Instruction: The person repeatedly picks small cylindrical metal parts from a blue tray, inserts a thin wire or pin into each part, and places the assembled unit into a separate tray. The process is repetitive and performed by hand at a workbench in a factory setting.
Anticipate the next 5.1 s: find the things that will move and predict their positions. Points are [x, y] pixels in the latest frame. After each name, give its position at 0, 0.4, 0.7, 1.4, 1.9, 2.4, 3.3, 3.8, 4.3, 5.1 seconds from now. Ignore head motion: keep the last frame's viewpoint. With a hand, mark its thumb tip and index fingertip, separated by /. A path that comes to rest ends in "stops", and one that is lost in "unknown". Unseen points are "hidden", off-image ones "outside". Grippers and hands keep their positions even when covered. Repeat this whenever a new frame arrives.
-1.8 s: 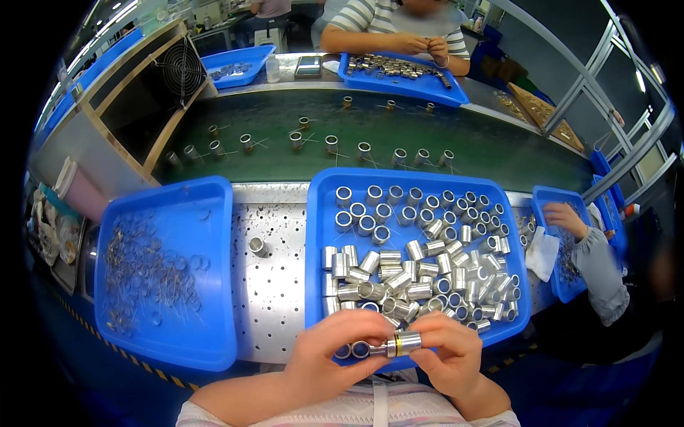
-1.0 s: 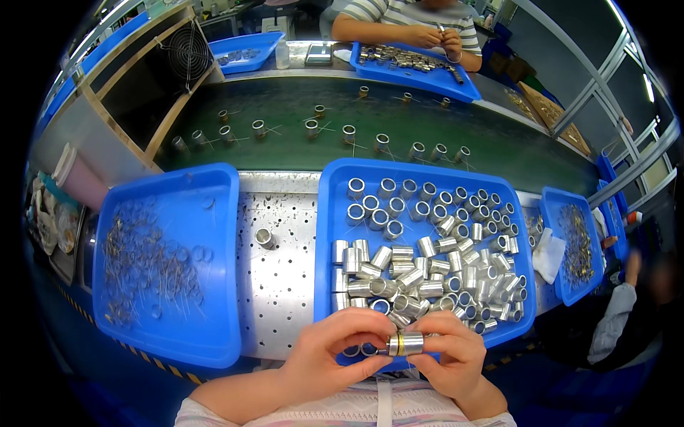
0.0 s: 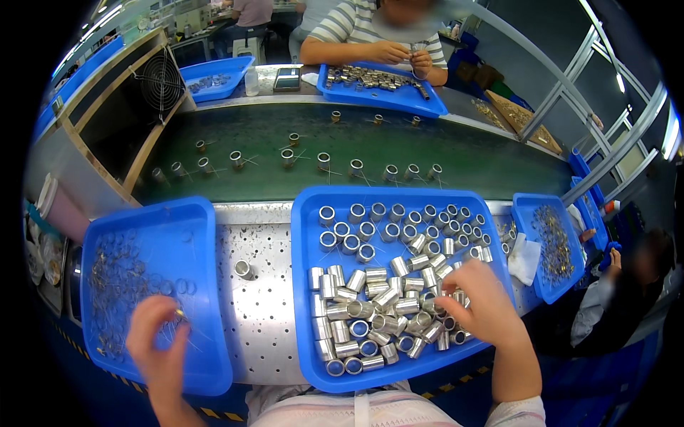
silver metal cylinder: [366, 254] [377, 252] [384, 346] [392, 360] [383, 375] [382, 344] hidden hidden hidden hidden
small metal ring with yellow band and wires: hidden [372, 257] [368, 350] [375, 361] [368, 372] [353, 362] hidden hidden hidden hidden
silver metal cylinder: [435, 171] [435, 171] [435, 171] [435, 171] [435, 171] [435, 171] [435, 171] [448, 175] [408, 325] [391, 354]
small metal ring with yellow band and wires: hidden hidden hidden hidden hidden hidden hidden hidden [392, 330] [374, 356]
left hand: [190, 338]/[175, 315] [249, 351]/[250, 334] [352, 360]/[354, 331] [367, 378]/[365, 348] [367, 387]/[370, 355] [351, 377]/[349, 348] [372, 364]/[388, 341] [341, 361]/[349, 350] [379, 342]/[384, 319] [371, 373]/[374, 341]
right hand: [435, 300]/[444, 288] [386, 265]/[389, 257] [393, 354]/[394, 340] [385, 376]/[393, 362] [377, 384]/[389, 376] [385, 357]/[394, 345] [561, 237]/[559, 232] [449, 172]/[450, 171] [414, 333]/[416, 322] [385, 369]/[394, 357]

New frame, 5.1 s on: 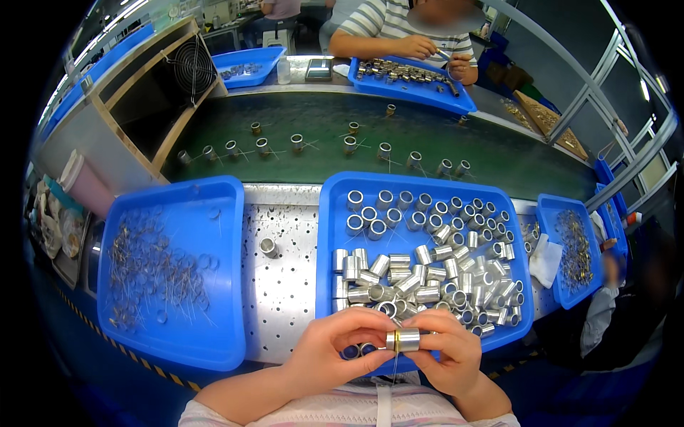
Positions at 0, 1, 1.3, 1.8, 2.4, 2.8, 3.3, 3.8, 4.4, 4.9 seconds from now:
silver metal cylinder: [409, 339] [401, 357] [407, 356] [405, 358] [400, 358] [426, 273] hidden hidden hidden hidden
small metal ring with yellow band and wires: [392, 341] [387, 347] [391, 348] [387, 353] [375, 357] [221, 311] hidden hidden hidden hidden
silver metal cylinder: [463, 168] [463, 168] [463, 168] [463, 168] [463, 168] [463, 168] [488, 164] [468, 209] [381, 346] [403, 325]
small metal ring with yellow band and wires: hidden hidden hidden hidden hidden hidden hidden hidden [367, 338] [385, 329]
left hand: [387, 357]/[394, 325] [380, 359]/[388, 330] [382, 363]/[392, 329] [383, 370]/[395, 336] [370, 371]/[377, 341] [225, 326]/[217, 300] [225, 302]/[229, 289] [392, 333]/[397, 322] [358, 353]/[357, 326] [376, 343]/[379, 318]
right hand: [401, 355]/[412, 343] [402, 362]/[406, 356] [404, 361]/[409, 353] [394, 364]/[408, 357] [398, 361]/[409, 355] [437, 258]/[438, 250] [483, 169]/[486, 166] [424, 347]/[426, 345] [385, 348]/[389, 337] [401, 341]/[403, 330]

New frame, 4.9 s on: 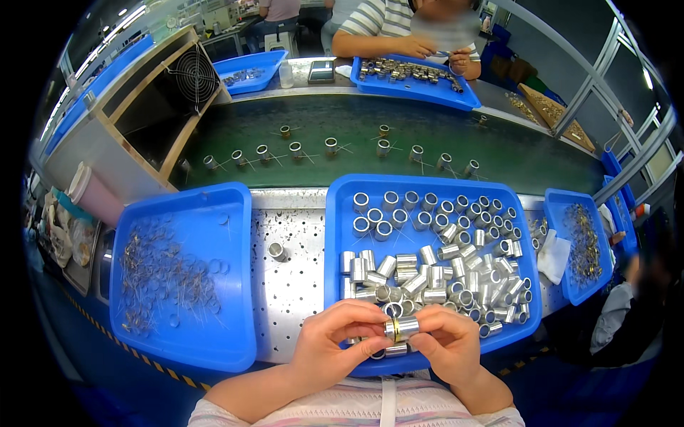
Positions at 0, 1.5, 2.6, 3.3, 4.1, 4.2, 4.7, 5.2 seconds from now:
silver metal cylinder: [407, 327] [411, 345] hidden hidden hidden hidden hidden hidden
small metal ring with yellow band and wires: [391, 330] [393, 344] hidden hidden hidden hidden hidden hidden
silver metal cylinder: [471, 168] [471, 168] [471, 168] [476, 157] [425, 331] [424, 332] [416, 343] [413, 355]
small metal ring with yellow band and wires: hidden hidden hidden [471, 160] [408, 335] [408, 336] [399, 344] [396, 354]
left hand: [382, 344]/[385, 319] [393, 362]/[401, 328] [416, 361]/[442, 337] [372, 346]/[382, 339] [396, 348]/[401, 328] [397, 348]/[400, 327] [392, 360]/[399, 328] [391, 369]/[401, 338]
right hand: [407, 342]/[409, 331] [410, 353]/[423, 345] [591, 244]/[587, 238] [484, 164]/[485, 164] [420, 345]/[423, 333] [417, 346]/[423, 335] [406, 354]/[419, 344] [403, 364]/[418, 357]

